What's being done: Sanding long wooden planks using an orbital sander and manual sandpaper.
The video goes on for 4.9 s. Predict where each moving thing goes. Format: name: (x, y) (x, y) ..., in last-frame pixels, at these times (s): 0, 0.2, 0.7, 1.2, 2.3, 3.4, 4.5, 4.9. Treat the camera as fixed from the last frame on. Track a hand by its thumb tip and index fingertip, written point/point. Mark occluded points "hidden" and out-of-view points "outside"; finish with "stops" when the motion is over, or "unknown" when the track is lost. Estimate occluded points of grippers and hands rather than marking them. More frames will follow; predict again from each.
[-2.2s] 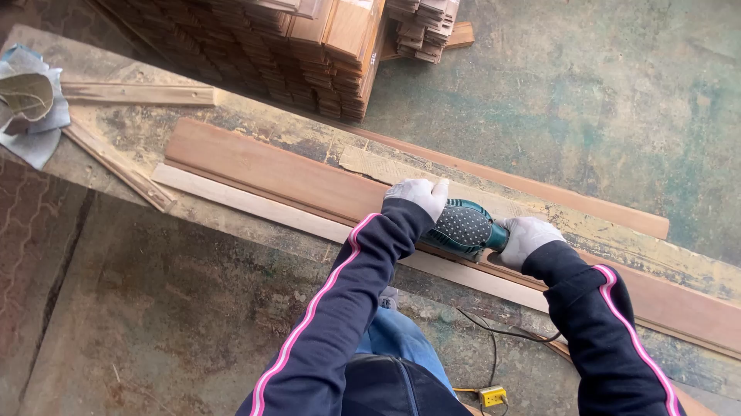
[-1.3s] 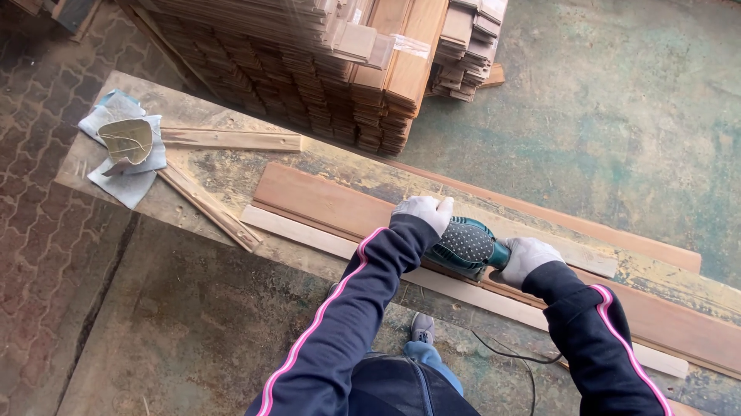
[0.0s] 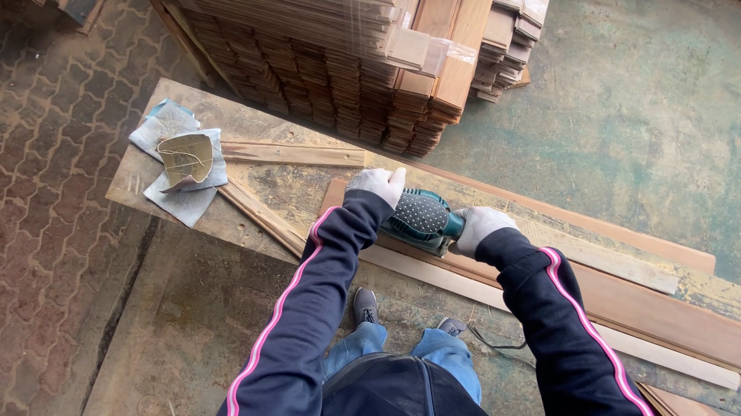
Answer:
teal orbital sander: (419, 217) (404, 209) (360, 190) (336, 176) outside outside outside outside
left hand: (402, 168)/(395, 183) (385, 159)/(378, 177) (338, 143)/(331, 162) (304, 138)/(302, 136) outside outside outside outside
right hand: (452, 249)/(455, 231) (436, 239)/(442, 225) (397, 216)/(397, 202) (374, 200)/(381, 191) outside outside outside outside

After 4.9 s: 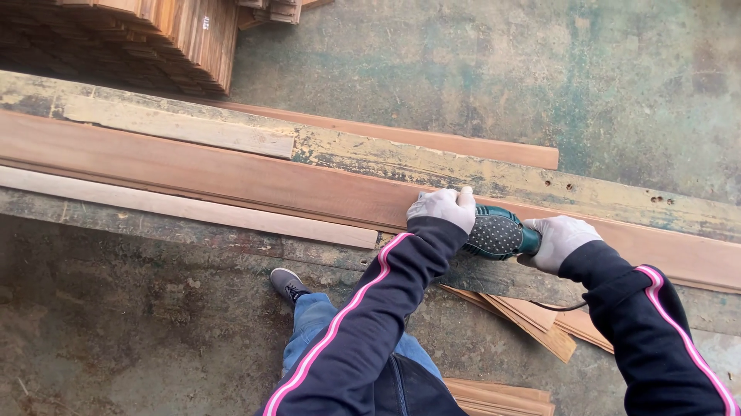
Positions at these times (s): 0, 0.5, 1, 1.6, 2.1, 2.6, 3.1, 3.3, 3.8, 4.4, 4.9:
teal orbital sander: (491, 232) (469, 231) (437, 223) (414, 220) (384, 215) (361, 214) (336, 208) (330, 208) (310, 201) (271, 190) (249, 183)
left hand: (467, 188)/(456, 205) (444, 186)/(435, 204) (430, 178)/(409, 199) (397, 178)/(388, 197) (365, 173)/(358, 191) (337, 171)/(335, 190) (308, 167)/(311, 184) (301, 165)/(306, 181) (280, 157)/(285, 175) (237, 145)/(249, 164) (208, 137)/(224, 157)
right hand: (520, 262)/(517, 236) (499, 261)/(495, 234) (464, 251)/(463, 223) (442, 248)/(443, 224) (411, 241)/(415, 217) (391, 241)/(389, 210) (365, 234)/(364, 205) (359, 234)/(360, 207) (337, 227)/(345, 202) (297, 217)/(307, 195) (277, 210)/(285, 184)

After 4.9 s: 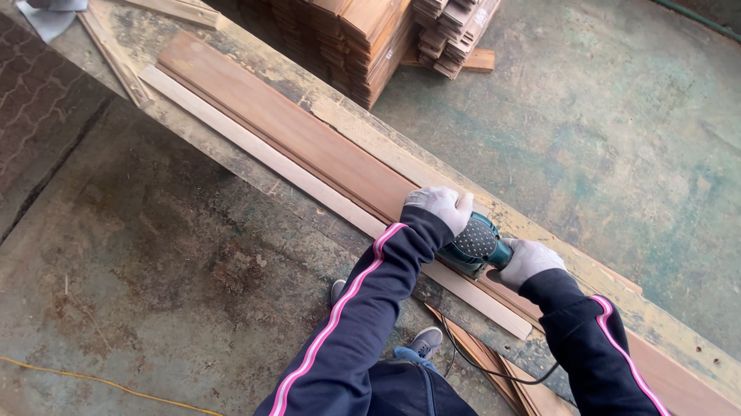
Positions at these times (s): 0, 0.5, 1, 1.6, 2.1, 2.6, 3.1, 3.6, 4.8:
teal orbital sander: (472, 242) (444, 223) (418, 205) (410, 195) (393, 178) (379, 173) (359, 155) (351, 147) (294, 105)
left hand: (468, 192)/(457, 208) (436, 173)/(429, 189) (409, 155)/(402, 172) (397, 139)/(390, 158) (383, 124)/(375, 145) (371, 118)/(364, 138) (349, 103)/(342, 122) (339, 89)/(334, 111) (278, 46)/(281, 74)
right hand: (490, 276)/(496, 252) (458, 258)/(470, 241) (433, 240)/(447, 228) (423, 229)/(433, 211) (410, 213)/(420, 197) (396, 208)/(409, 189) (374, 189)/(387, 168) (367, 183)/(383, 170) (306, 139)/(324, 127)

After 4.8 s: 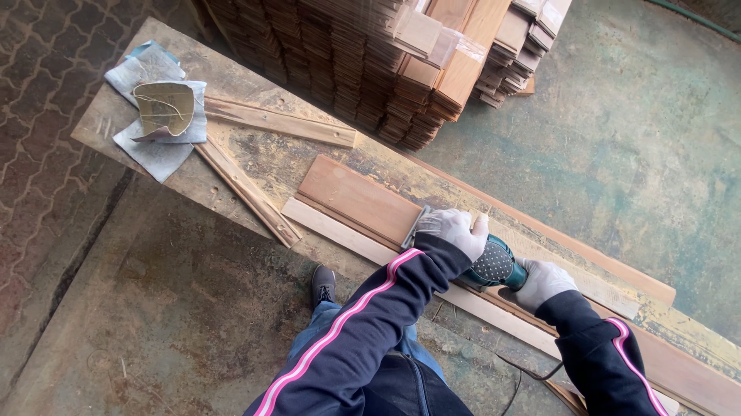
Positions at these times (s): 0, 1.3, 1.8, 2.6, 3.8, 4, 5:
teal orbital sander: (486, 261) (400, 211) (364, 192) (313, 160) (307, 152) (300, 153) (368, 170)
left hand: (483, 215)/(467, 228) (388, 160)/(380, 177) (354, 139)/(348, 159) (298, 106)/(298, 129) (289, 98)/(292, 115) (283, 98)/(285, 117) (360, 116)/(354, 134)
right hand: (500, 294)/(503, 271) (420, 243)/(430, 225) (388, 223)/(397, 204) (344, 187)/(351, 176) (333, 184)/(346, 171) (322, 182)/(340, 171) (392, 207)/(401, 190)

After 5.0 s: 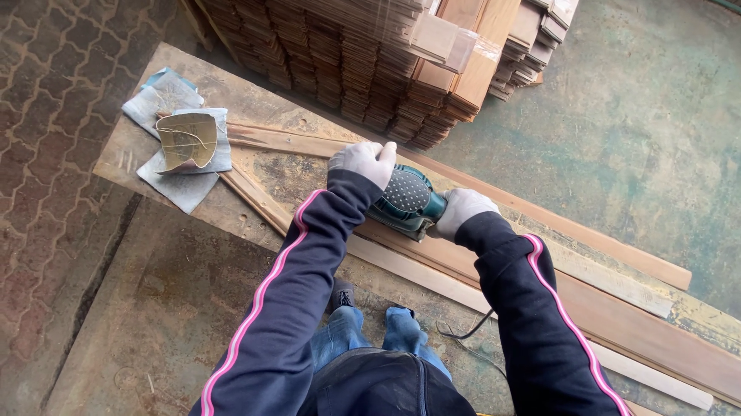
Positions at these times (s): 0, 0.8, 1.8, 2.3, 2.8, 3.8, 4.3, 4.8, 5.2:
teal orbital sander: (402, 196) (384, 191) (544, 268) (489, 241) (411, 207) (370, 194) (365, 203) (356, 200) (344, 196)
left hand: (392, 143)/(384, 159) (368, 133)/(362, 153) (542, 221)/(525, 232) (477, 191)/(465, 207) (397, 152)/(391, 170) (354, 139)/(352, 154) (348, 149)/(347, 165) (340, 144)/(342, 163) (326, 142)/(327, 154)
right hand: (430, 234)/(436, 214) (416, 226)/(421, 207) (556, 304)/(565, 292) (505, 276)/(512, 256) (434, 242)/(442, 225) (395, 231)/(406, 215) (395, 235)/(402, 223) (387, 233)/(399, 222) (373, 227)/(387, 215)

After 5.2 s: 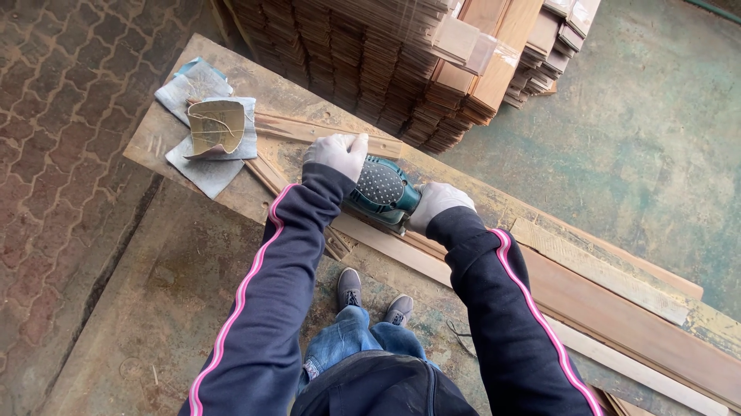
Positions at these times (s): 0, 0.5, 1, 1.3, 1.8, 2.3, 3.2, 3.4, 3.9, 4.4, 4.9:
teal orbital sander: (377, 188) (392, 179) (385, 182) (388, 193) (447, 226) (525, 263) (580, 295) (569, 286) (542, 274) (506, 253) (483, 240)
left hand: (364, 134)/(361, 147) (381, 122)/(377, 138) (371, 128)/(367, 142) (374, 139)/(373, 156) (435, 173)/(427, 191) (515, 214)/(504, 230) (576, 253)/(564, 264) (563, 240)/(549, 253) (534, 226)/(523, 240) (497, 205)/(486, 218) (470, 190)/(464, 204)
right hand: (406, 221)/(419, 209) (422, 215)/(428, 201) (417, 216)/(426, 204) (423, 226)/(431, 216) (471, 263)/(476, 243) (539, 298)/(546, 280) (592, 330)/(599, 313) (582, 321)/(586, 300) (558, 309)/(559, 287) (526, 290)/(531, 268) (503, 275)/(510, 257)

